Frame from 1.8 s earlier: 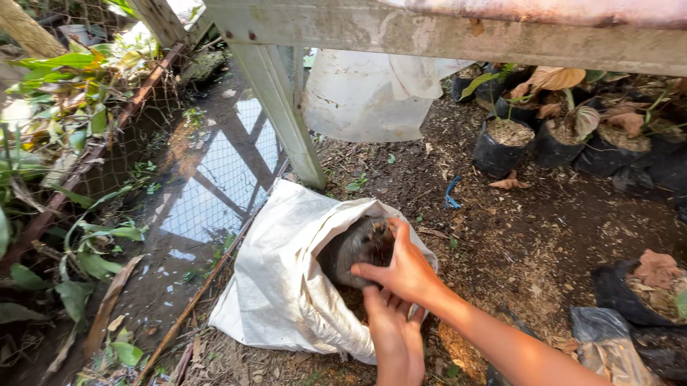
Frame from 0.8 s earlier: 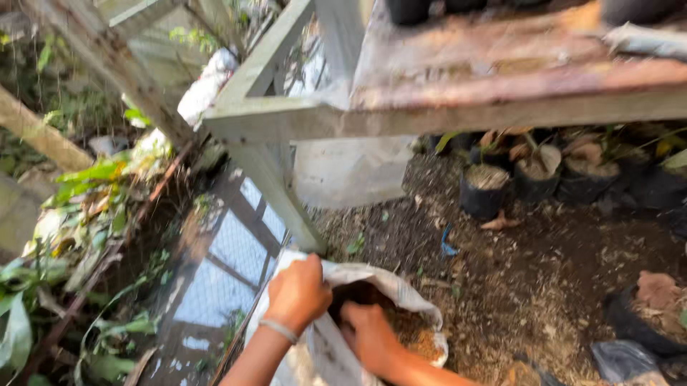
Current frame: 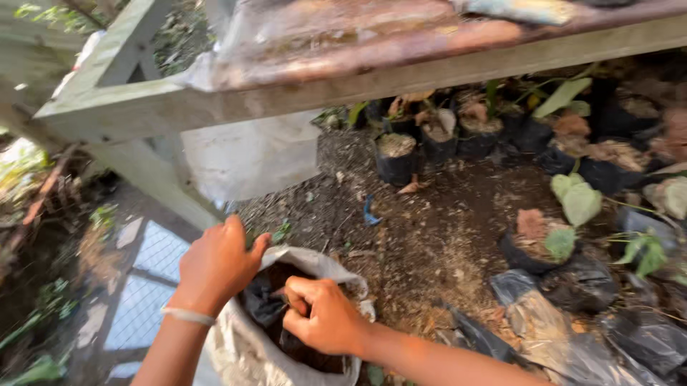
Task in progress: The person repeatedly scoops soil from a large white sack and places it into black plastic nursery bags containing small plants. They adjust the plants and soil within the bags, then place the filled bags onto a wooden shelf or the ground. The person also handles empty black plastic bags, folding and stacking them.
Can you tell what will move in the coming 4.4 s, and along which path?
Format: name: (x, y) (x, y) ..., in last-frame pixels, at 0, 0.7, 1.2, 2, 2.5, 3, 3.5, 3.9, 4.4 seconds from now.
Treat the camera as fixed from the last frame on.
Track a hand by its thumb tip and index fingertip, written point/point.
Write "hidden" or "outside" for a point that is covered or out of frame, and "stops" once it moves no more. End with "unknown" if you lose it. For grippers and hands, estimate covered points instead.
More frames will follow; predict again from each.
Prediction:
mud-stained black nursery bag: (268, 300) (491, 313) stops
black plastic nursery bag: (534, 249) (534, 249) (534, 249) (534, 249) (534, 249) (534, 249) (507, 253) (451, 278) (450, 286)
small green-leafed plant cutting: (559, 242) (559, 242) (527, 223) (575, 205) (619, 203) (573, 241) stops
dry brown leaf: (530, 223) (530, 223) (530, 223) (530, 223) (530, 223) (530, 223) (478, 221) (411, 255) hidden
left hand: (267, 242)/(236, 245) (363, 247)/(339, 235) (402, 268)/(378, 255) (416, 278)/(394, 260) (414, 280)/(392, 263) (408, 283)/(387, 267) (405, 282)/(387, 270) (404, 252)/(392, 257) (385, 288)/(405, 292)
right hand: (294, 315)/(312, 311) (501, 269)/(516, 266) (505, 244)/(512, 243) (544, 219)/(540, 222) (589, 201)/(578, 205) (554, 236)/(567, 243) (534, 241)/(530, 250) (477, 247)/(484, 259) (477, 250)/(477, 259)

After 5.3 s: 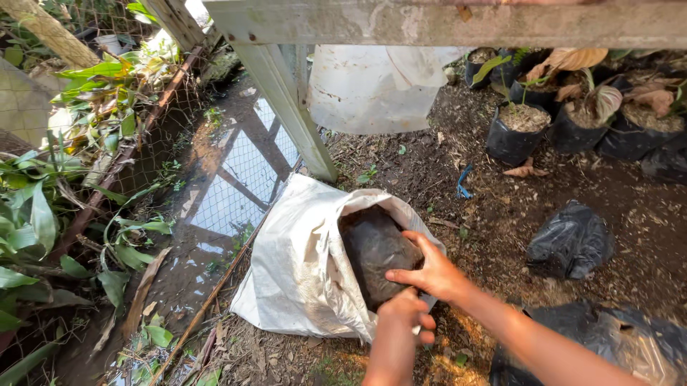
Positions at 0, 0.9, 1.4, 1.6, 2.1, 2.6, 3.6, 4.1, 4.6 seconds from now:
white woven sack: (306, 268) (333, 235) (334, 254) (335, 259) (342, 251) (342, 251) (342, 251) hidden hidden
black plastic nursery bag: (378, 252) (372, 261) (368, 267) (374, 269) (433, 262) (419, 268) outside outside outside
left hand: (399, 292)/(415, 291) (319, 237)/(305, 239) (331, 246)/(307, 250) (342, 251)/(307, 254) (395, 262)/(368, 212) (420, 326)/(420, 295) (666, 311)/(640, 308) outside outside
right hand: (385, 275)/(398, 227) (325, 253)/(320, 236) (378, 271)/(389, 247) (383, 274)/(391, 247) (435, 252)/(436, 237) (438, 263)/(434, 252) outside outside outside

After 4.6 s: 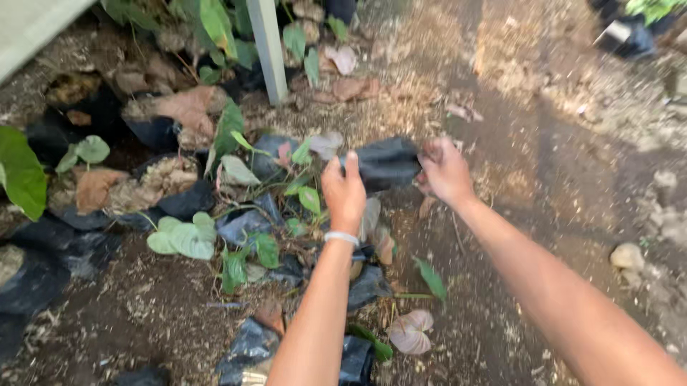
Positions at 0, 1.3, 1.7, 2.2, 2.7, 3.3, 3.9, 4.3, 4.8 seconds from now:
black plastic nursery bag: (383, 163) (497, 264) (450, 223) (440, 204) (431, 208) (471, 190) (498, 201) (491, 200) (476, 215)
left hand: (353, 154)/(353, 166) (496, 215)/(489, 206) (428, 189)/(430, 189) (393, 183)/(392, 182) (389, 188)/(389, 191) (427, 199)/(424, 202) (476, 246)/(464, 246) (461, 240)/(458, 240) (459, 238)/(454, 238)
right hand: (420, 164)/(422, 153) (499, 229)/(498, 211) (531, 219)/(508, 230) (493, 232)/(481, 226) (491, 221)/(494, 218) (492, 212)/(460, 210) (569, 174)/(530, 172) (558, 197)/(538, 189) (579, 196)/(532, 212)

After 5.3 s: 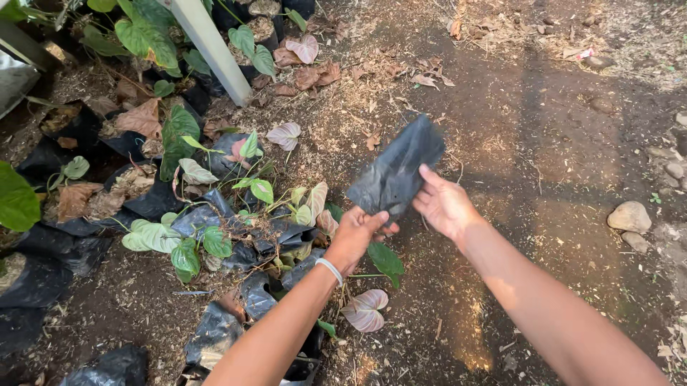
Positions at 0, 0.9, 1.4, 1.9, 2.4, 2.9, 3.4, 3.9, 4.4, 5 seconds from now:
black plastic nursery bag: (397, 168) (407, 174) (392, 177) (403, 177) (432, 176) stops
black plastic nursery bag: (294, 347) (294, 347) (294, 347) (294, 347) (297, 340) (313, 268) (366, 206) (363, 207) (358, 212) (368, 226)
left hand: (386, 215)/(380, 218) (368, 213)/(366, 216) (344, 192)/(343, 198) (357, 215)/(359, 217) (315, 318)/(306, 305) (321, 239)/(314, 243) (335, 215)/(337, 209) (334, 204)/(331, 197) (324, 200)/(316, 193) (317, 198)/(316, 198)
right hand: (429, 167)/(410, 175) (451, 160)/(454, 157) (435, 183)/(432, 174) (460, 179)/(459, 168) (459, 250)/(464, 242) (343, 274)/(342, 245) (389, 181)/(382, 181) (393, 177)/(385, 179) (395, 176)/(395, 177) (403, 176)/(396, 184)

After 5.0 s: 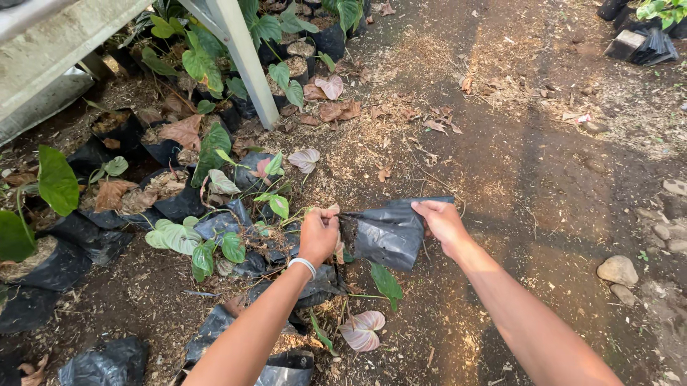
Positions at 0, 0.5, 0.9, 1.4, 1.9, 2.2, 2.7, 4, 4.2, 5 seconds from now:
black plastic nursery bag: (386, 234) (368, 217) (370, 217) (379, 221) (388, 207) (388, 187) (376, 158) (459, 229) (465, 250) (465, 250)
black plastic nursery bag: (286, 370) (286, 370) (286, 370) (286, 370) (286, 370) (286, 370) (286, 370) (286, 370) (278, 380) (358, 224)
left hand: (335, 216)/(333, 217) (322, 205)/(321, 205) (321, 205)/(322, 206) (339, 218)/(342, 230) (336, 212)/(344, 215) (336, 196)/(341, 200) (345, 193)/(345, 194) (357, 328)/(337, 322) (311, 382)/(304, 369) (359, 260)/(361, 248)
right hand: (414, 205)/(408, 211) (412, 201)/(390, 211) (395, 219)/(390, 210) (399, 221)/(393, 213) (409, 217)/(414, 213) (412, 214)/(413, 208) (425, 198)/(404, 217) (490, 216)/(485, 231) (503, 255)/(527, 260) (392, 223)/(384, 219)

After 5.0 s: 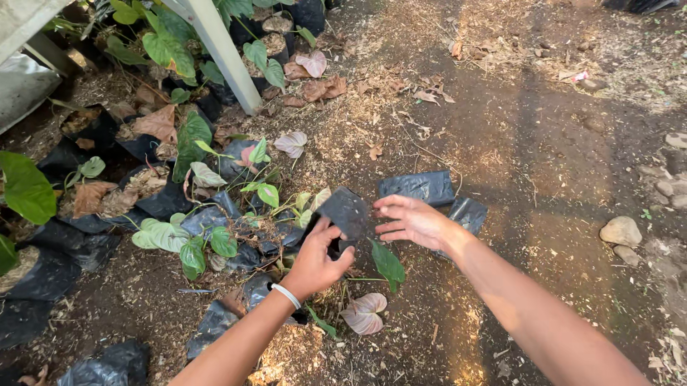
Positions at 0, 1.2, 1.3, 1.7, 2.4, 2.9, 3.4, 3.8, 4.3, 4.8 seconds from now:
black plastic nursery bag: (341, 218) (355, 210) (362, 203) (366, 201) (355, 203) (365, 182) (347, 204) (372, 242) (464, 239) (440, 232)
black plastic nursery bag: (310, 281) (310, 281) (310, 281) (310, 281) (310, 281) (310, 281) (310, 281) (319, 275) (326, 272) (351, 245)
left hand: (350, 251)/(351, 238) (304, 196)/(309, 213) (311, 203)/(318, 213) (335, 206)/(344, 205) (329, 218)/(327, 206) (359, 211)/(362, 222) (339, 187)/(342, 198) (359, 212)/(362, 225) (316, 285)/(305, 264) (340, 247)/(332, 241)
right hand: (381, 210)/(373, 206) (401, 190)/(399, 190) (407, 185)/(404, 186) (411, 181)/(405, 184) (402, 201)/(399, 198) (391, 193)/(386, 183) (372, 237)/(375, 215) (384, 237)/(379, 237) (473, 231)/(496, 230) (362, 228)/(369, 223)

